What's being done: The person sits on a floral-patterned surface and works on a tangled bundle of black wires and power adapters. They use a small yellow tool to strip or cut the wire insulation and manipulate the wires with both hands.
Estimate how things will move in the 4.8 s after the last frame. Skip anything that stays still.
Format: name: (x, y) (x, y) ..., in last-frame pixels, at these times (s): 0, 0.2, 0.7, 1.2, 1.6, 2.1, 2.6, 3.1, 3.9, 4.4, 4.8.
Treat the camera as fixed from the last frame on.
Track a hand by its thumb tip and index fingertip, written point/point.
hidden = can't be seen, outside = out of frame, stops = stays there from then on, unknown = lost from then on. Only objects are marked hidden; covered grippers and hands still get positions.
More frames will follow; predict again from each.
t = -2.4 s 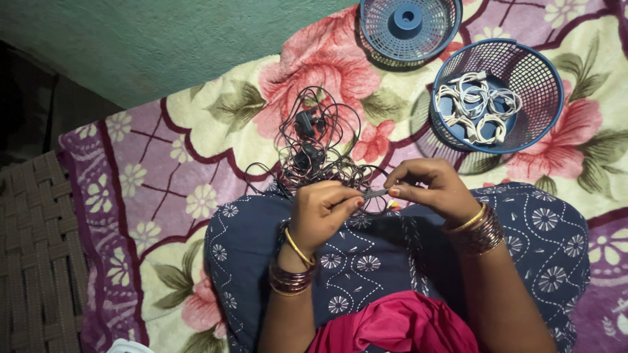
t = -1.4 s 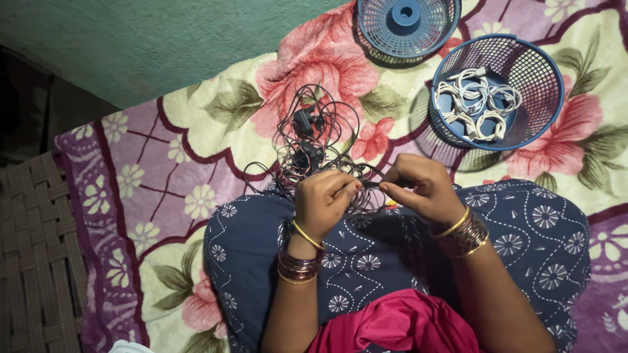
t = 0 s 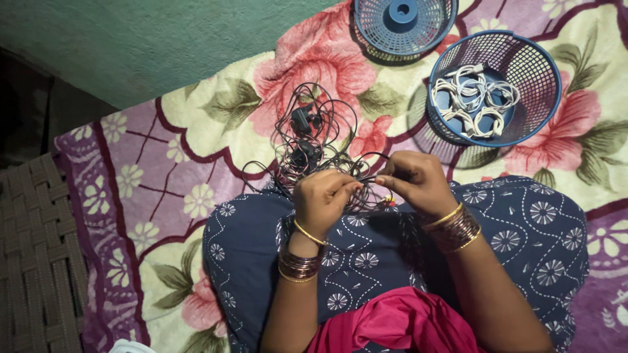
black AV cable with yellow, red and white plugs: (369, 182) (368, 183) (376, 192) (371, 187) (371, 184) (370, 189) (368, 183) (368, 166) (365, 177) stops
left hand: (358, 182)/(353, 184) (359, 179)/(356, 177) (364, 196)/(361, 195) (357, 182)/(352, 185) (353, 182)/(352, 183) (365, 188)/(365, 184) (322, 200)/(323, 204) (319, 186)/(315, 188) (341, 175)/(336, 176) (342, 173)/(336, 173) (347, 175)/(342, 178)
right hand: (377, 182)/(391, 180) (372, 186)/(389, 182) (389, 192)/(389, 192) (382, 197)/(398, 198) (388, 188)/(393, 189) (375, 194)/(379, 189) (414, 166)/(417, 164) (420, 144)/(425, 141) (390, 171)/(390, 162) (389, 167)/(395, 177) (383, 177)/(385, 181)

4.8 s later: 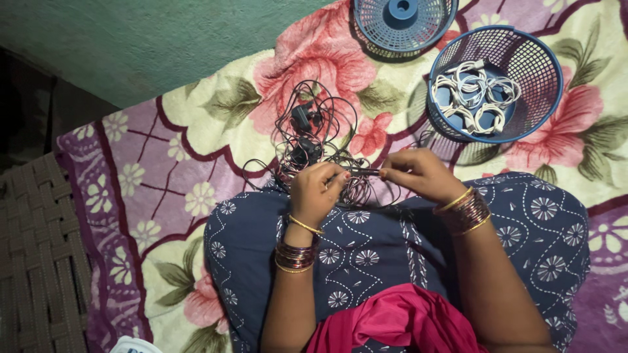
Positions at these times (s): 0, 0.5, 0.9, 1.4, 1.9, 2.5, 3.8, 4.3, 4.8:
black AV cable with yellow, red and white plugs: (365, 175) (362, 175) (359, 177) (360, 175) (368, 180) (372, 205) (359, 177) stops
left hand: (348, 172)/(342, 176) (359, 179)/(354, 177) (352, 174)/(347, 176) (353, 171)/(352, 171) (358, 183)/(356, 185) (323, 249)/(331, 249) (354, 175)/(352, 174) (352, 183)/(349, 188) (337, 185)/(337, 190)
right hand: (384, 174)/(386, 178) (365, 179)/(368, 189) (364, 177)/(366, 180) (364, 173)/(374, 174) (380, 173)/(388, 173) (399, 175)/(404, 177) (364, 172)/(373, 169) (373, 176)/(375, 175) (379, 168)/(380, 168)

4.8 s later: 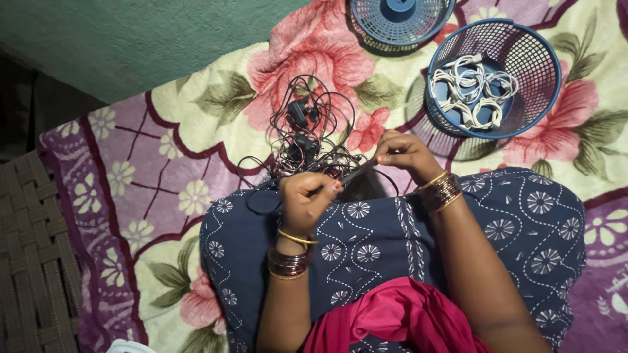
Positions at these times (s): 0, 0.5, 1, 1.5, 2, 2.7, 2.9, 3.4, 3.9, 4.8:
black AV cable with yellow, red and white plugs: (358, 174) (351, 167) (370, 165) (367, 165) (380, 174) (376, 181) (380, 181) (380, 181) (379, 182) (391, 164)
left hand: (336, 181)/(336, 186) (312, 160)/(312, 163) (354, 176)/(359, 184) (346, 161)/(348, 164) (369, 167)/(365, 168) (370, 178)/(366, 178) (373, 184)/(374, 181) (371, 178)/(371, 177) (373, 179)/(371, 180) (387, 188)/(384, 172)
right hand: (378, 162)/(380, 162) (377, 155)/(378, 158) (388, 151)/(392, 141) (389, 163)/(390, 166) (389, 170)/(389, 179) (384, 185)/(391, 181) (387, 179)/(391, 177) (388, 180)/(389, 186) (386, 189)/(390, 192) (397, 160)/(393, 160)

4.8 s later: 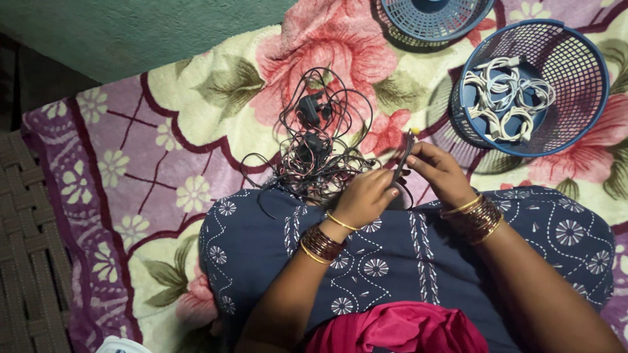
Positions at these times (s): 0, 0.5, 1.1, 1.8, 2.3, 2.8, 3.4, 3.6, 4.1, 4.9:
black AV cable with yellow, red and white plugs: (401, 164) (385, 170) (401, 177) (408, 188) (411, 184) (397, 166) (407, 177) (409, 180) (397, 173) (356, 157)
left hand: (396, 190)/(393, 172) (373, 168)/(373, 159) (378, 175)/(392, 173) (394, 196)/(402, 204) (397, 203)/(394, 217) (361, 178)/(361, 193) (383, 216)/(384, 219) (385, 215)/(386, 221) (387, 193)/(401, 201) (321, 159)/(335, 161)
right hand: (408, 159)/(404, 158) (413, 163)/(404, 168) (423, 173)/(423, 174) (423, 174)/(421, 175) (430, 163)/(429, 162) (440, 154)/(439, 153) (441, 150)/(440, 148) (443, 149)/(443, 146) (414, 153)/(416, 148) (395, 174)/(384, 164)

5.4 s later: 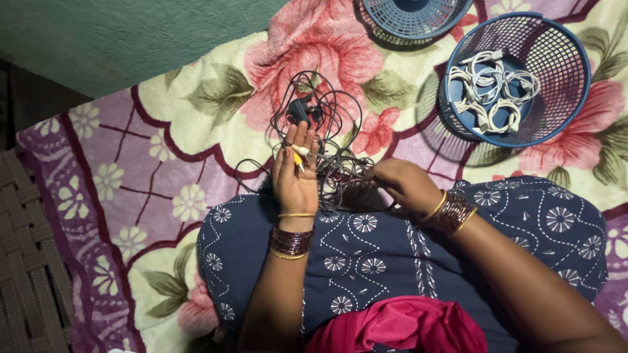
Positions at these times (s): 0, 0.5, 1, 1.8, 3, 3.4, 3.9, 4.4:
black AV cable with yellow, red and white plugs: (334, 167) (337, 174) (335, 171) (338, 155) (380, 162) (360, 143) (375, 169) (375, 175)
left hand: (288, 149)/(293, 128) (319, 151)/(317, 132) (307, 151)/(314, 141) (308, 146)/(320, 140) (372, 165)/(373, 173) (349, 160)/(355, 144) (383, 186)/(373, 158) (378, 183)/(384, 182)
right hand: (377, 183)/(369, 176) (364, 207)/(359, 203) (373, 211)/(369, 204) (384, 167)/(383, 160) (411, 150)/(408, 154) (413, 141)/(415, 138) (388, 175)/(384, 163) (381, 172)/(377, 163)

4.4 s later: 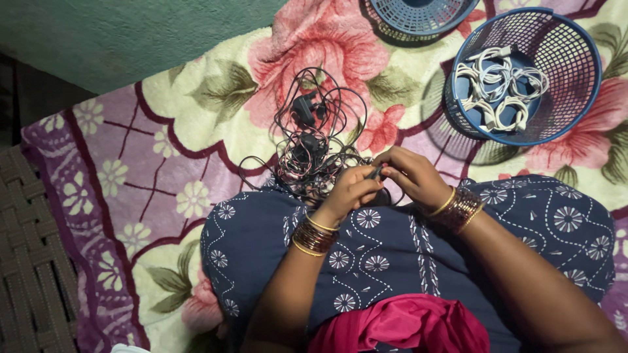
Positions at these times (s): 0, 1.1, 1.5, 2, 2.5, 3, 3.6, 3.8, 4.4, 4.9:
black AV cable with yellow, red and white plugs: (376, 174) (370, 173) (363, 173) (367, 177) (365, 171) (369, 164) (362, 160) (363, 162) (367, 162) (379, 162)
left hand: (379, 182)/(385, 181) (370, 170)/(369, 161) (360, 158)/(353, 166) (373, 171)/(364, 172) (362, 175)/(363, 158) (366, 166)/(370, 158) (354, 158)/(356, 151) (363, 158)/(364, 154) (351, 157)/(364, 156) (371, 166)/(368, 158)
right hand: (381, 171)/(378, 162) (383, 167)/(380, 163) (368, 183)/(379, 163) (374, 180)/(370, 163) (378, 178)/(372, 170) (389, 161)/(381, 155) (372, 179)/(372, 161) (373, 176)/(377, 144) (388, 162)/(382, 148) (397, 160)/(390, 155)

